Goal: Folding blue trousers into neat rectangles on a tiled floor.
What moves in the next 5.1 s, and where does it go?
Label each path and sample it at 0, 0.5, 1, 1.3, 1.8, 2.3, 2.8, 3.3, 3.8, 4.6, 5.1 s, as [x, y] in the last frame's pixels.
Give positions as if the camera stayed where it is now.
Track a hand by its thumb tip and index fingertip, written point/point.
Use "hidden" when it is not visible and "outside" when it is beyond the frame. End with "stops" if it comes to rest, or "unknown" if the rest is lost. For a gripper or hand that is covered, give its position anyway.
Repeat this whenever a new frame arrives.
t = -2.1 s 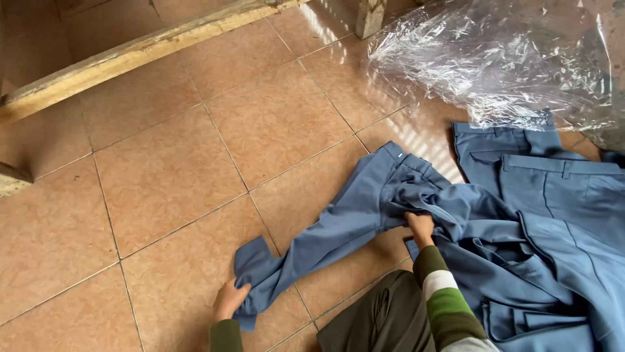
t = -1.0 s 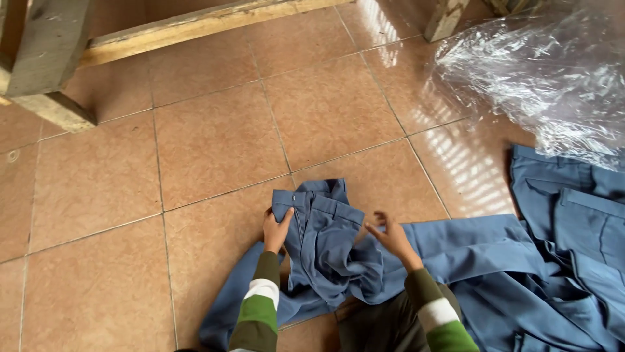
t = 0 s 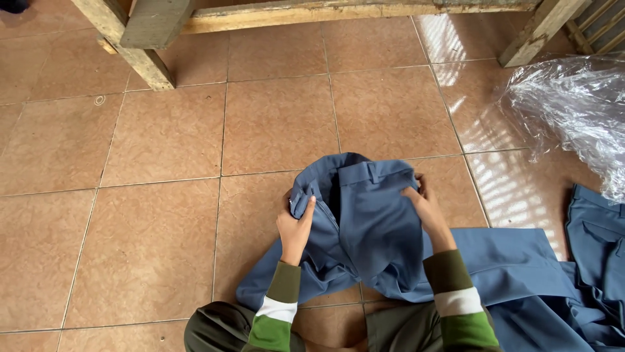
blue trousers: [366, 240] [359, 252] [354, 259] [363, 248] [385, 252] [390, 241] [366, 156] [346, 177] [342, 186] [375, 178] [368, 211]
left hand: [315, 195]/[297, 188] [341, 216]/[335, 204] [343, 214]/[334, 203] [319, 191]/[317, 196] [340, 189]/[333, 191] [343, 161]/[337, 157] [310, 74]/[291, 67] [309, 88]/[286, 84] [283, 90]/[267, 85] [258, 144]/[261, 135] [247, 218]/[247, 216]
right hand: [403, 193]/[409, 177] [384, 205]/[389, 195] [350, 234]/[351, 231] [391, 187]/[389, 191] [331, 219]/[330, 193] [345, 210]/[358, 189] [391, 210]/[417, 196] [354, 227]/[347, 218] [361, 223]/[371, 229] [454, 210]/[459, 196] [401, 256]/[400, 254]

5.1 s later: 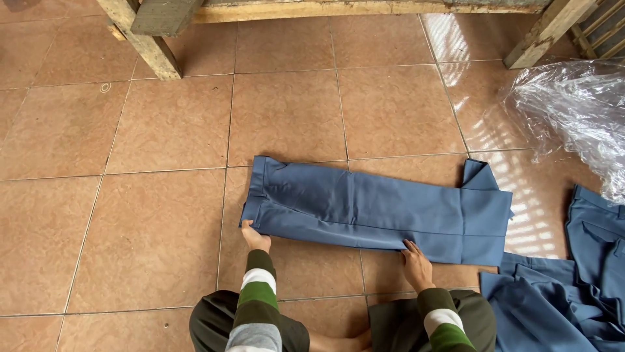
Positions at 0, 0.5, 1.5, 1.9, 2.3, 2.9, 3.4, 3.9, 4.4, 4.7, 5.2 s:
blue trousers: [371, 208] [367, 214] [341, 204] [332, 207] [326, 208] [320, 208] [296, 217] [289, 215] [277, 216] stops
left hand: [250, 211]/[250, 210] [297, 221]/[276, 206] [350, 246]/[347, 230] [300, 219]/[301, 211] [300, 243]/[284, 221] [314, 245]/[292, 217] [269, 245]/[242, 223] [322, 236]/[291, 218] [285, 231]/[249, 218] [257, 220]/[233, 231] [344, 232]/[346, 215]
right hand: [403, 254]/[401, 252] [384, 257]/[386, 258] [377, 228]/[378, 222] [406, 263]/[411, 231] [376, 213]/[360, 208] [370, 228]/[372, 219] [402, 247]/[405, 232] [370, 247]/[375, 228] [411, 237]/[428, 221] [394, 236]/[410, 225] [382, 202]/[380, 207]

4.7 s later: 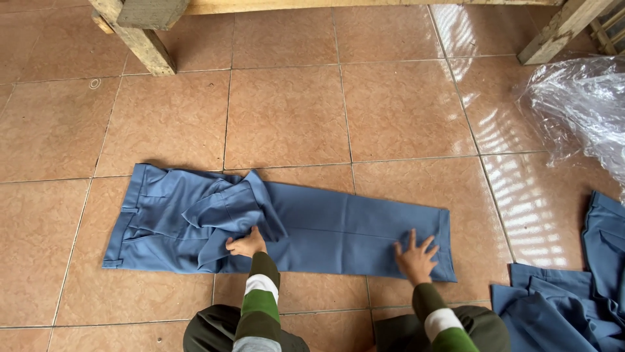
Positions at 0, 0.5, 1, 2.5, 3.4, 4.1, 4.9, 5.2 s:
blue trousers: [278, 225] [275, 227] [279, 230] [277, 224] [304, 221] [308, 209] stops
left hand: [254, 226]/[228, 238] [344, 240]/[347, 222] [360, 250]/[359, 248] [287, 239]/[266, 225] [288, 230]/[258, 216] [285, 217]/[254, 202] [308, 232]/[284, 209] [319, 242]/[326, 222]
right hand: [396, 243]/[413, 231] [384, 209]/[382, 213] [395, 225]/[399, 217] [424, 232]/[443, 237] [387, 232]/[405, 217] [390, 218]/[411, 201] [456, 223]/[481, 231] [449, 218]/[455, 220]

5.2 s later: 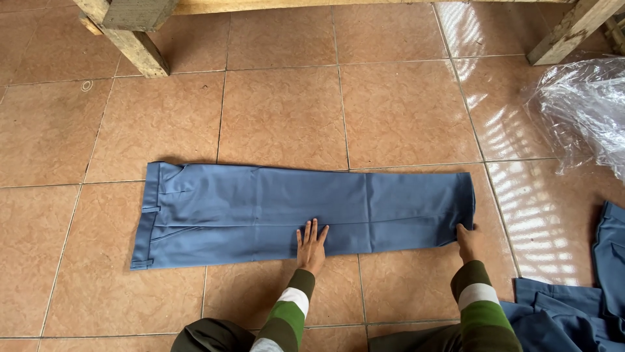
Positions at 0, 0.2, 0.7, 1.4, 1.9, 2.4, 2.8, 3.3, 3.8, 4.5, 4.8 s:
blue trousers: [305, 213] [298, 214] [286, 213] [276, 214] [278, 212] [305, 217] [299, 215] [291, 215] stops
left hand: [320, 246]/[327, 226] [332, 247]/[335, 232] [399, 218]/[386, 217] [348, 225]/[343, 211] [350, 227]/[345, 224] [373, 224]/[367, 220] [327, 224]/[321, 221] [314, 228]/[315, 205] [332, 239]/[313, 209] [342, 235]/[321, 203] [332, 231]/[315, 204]
right hand: [455, 223]/[462, 225] [437, 225]/[448, 219] [393, 236]/[401, 228] [402, 222]/[412, 221] [401, 222]/[408, 220] [426, 225]/[447, 217] [383, 235]/[392, 213] [368, 235]/[374, 214] [369, 224]/[378, 204] [370, 207]/[380, 191] [400, 221]/[411, 223]

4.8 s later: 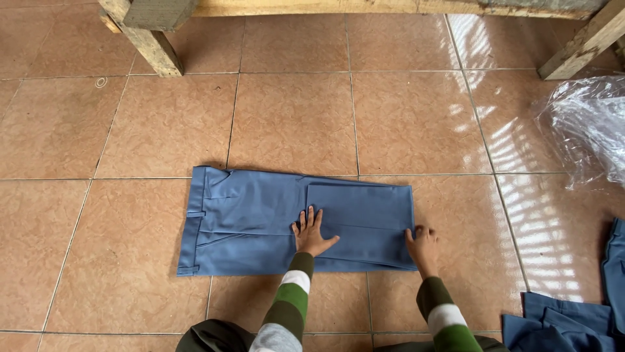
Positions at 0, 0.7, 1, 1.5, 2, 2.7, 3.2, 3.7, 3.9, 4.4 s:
blue trousers: [296, 223] [315, 219] [338, 223] [328, 224] [337, 228] [367, 228] [371, 230] [370, 229] [369, 229] [365, 233]
left hand: [338, 238]/[321, 210] [332, 244]/[316, 223] [347, 249]/[338, 230] [347, 254]/[343, 232] [315, 250]/[300, 230] [301, 199]/[298, 187] [299, 177]/[296, 175] [313, 205]/[297, 187] [311, 204]/[290, 188] [319, 242]/[301, 222]
right hand: [406, 231]/[417, 233] [420, 225]/[427, 226] [449, 227]/[453, 227] [382, 238]/[394, 225] [399, 238]/[413, 226] [431, 239]/[444, 226] [429, 242]/[447, 225] [429, 242]/[447, 225] [430, 241]/[445, 226] [413, 247]/[426, 233]

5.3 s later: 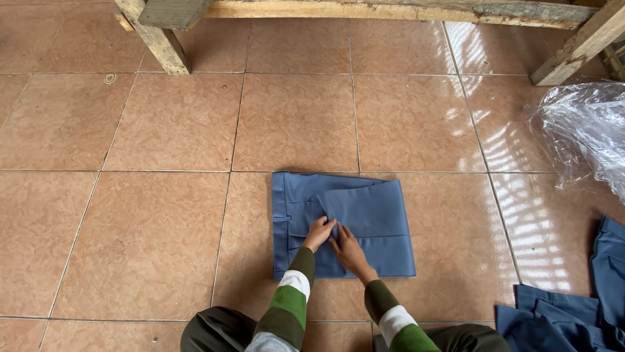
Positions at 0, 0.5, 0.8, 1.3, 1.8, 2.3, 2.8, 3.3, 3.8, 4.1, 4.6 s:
blue trousers: [342, 225] [334, 226] [330, 227] [343, 229] [354, 228] [353, 228] [354, 233] [356, 239] [358, 242] [358, 234] [278, 224]
left hand: [336, 221]/[331, 221] [294, 218]/[293, 207] [288, 218]/[272, 214] [295, 228]/[289, 228] [343, 241]/[337, 220] [314, 217]/[294, 199] [324, 219]/[294, 204] [323, 232]/[307, 232] [314, 237]/[300, 223] [311, 228]/[300, 213] [228, 238]/[213, 229]
right hand: [330, 239]/[338, 223] [383, 229]/[392, 231] [368, 232]/[384, 232] [381, 235]/[396, 240] [345, 238]/[348, 219] [387, 213]/[405, 203] [392, 209]/[411, 197] [399, 241]/[402, 243] [400, 252]/[406, 239] [404, 240]/[405, 231] [319, 210]/[325, 200]

